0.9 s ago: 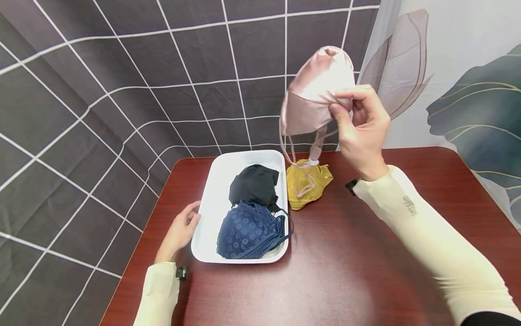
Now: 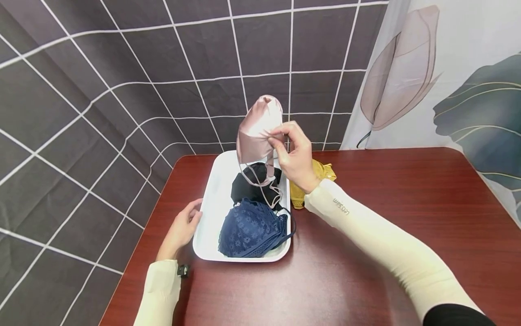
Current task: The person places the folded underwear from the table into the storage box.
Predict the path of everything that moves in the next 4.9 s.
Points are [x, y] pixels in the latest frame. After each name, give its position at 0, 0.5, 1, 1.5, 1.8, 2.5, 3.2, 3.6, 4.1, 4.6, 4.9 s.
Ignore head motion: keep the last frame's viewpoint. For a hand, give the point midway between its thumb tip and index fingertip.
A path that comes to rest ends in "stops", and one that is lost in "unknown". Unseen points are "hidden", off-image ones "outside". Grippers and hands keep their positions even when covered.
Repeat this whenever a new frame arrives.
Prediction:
pink satin bra: [259, 132] [255, 157] [253, 174] [251, 180] stops
right hand: [274, 136] [268, 155] [266, 169] [269, 180] [271, 178] [296, 165] [313, 169] [321, 171] [317, 172] [315, 171] [311, 174]

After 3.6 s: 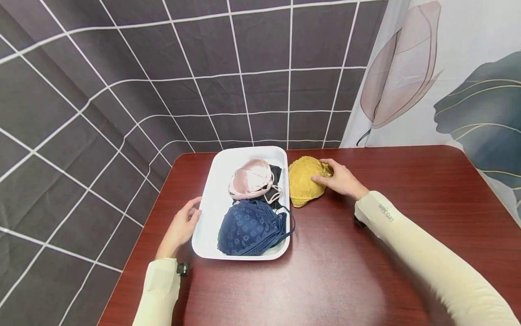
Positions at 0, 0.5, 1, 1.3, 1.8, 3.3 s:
yellow lace bra: [308, 179] [307, 179] [307, 176] [305, 175] [306, 171] [245, 160]
right hand: [320, 169] [317, 170] [314, 169] [311, 172] [312, 165] [260, 155]

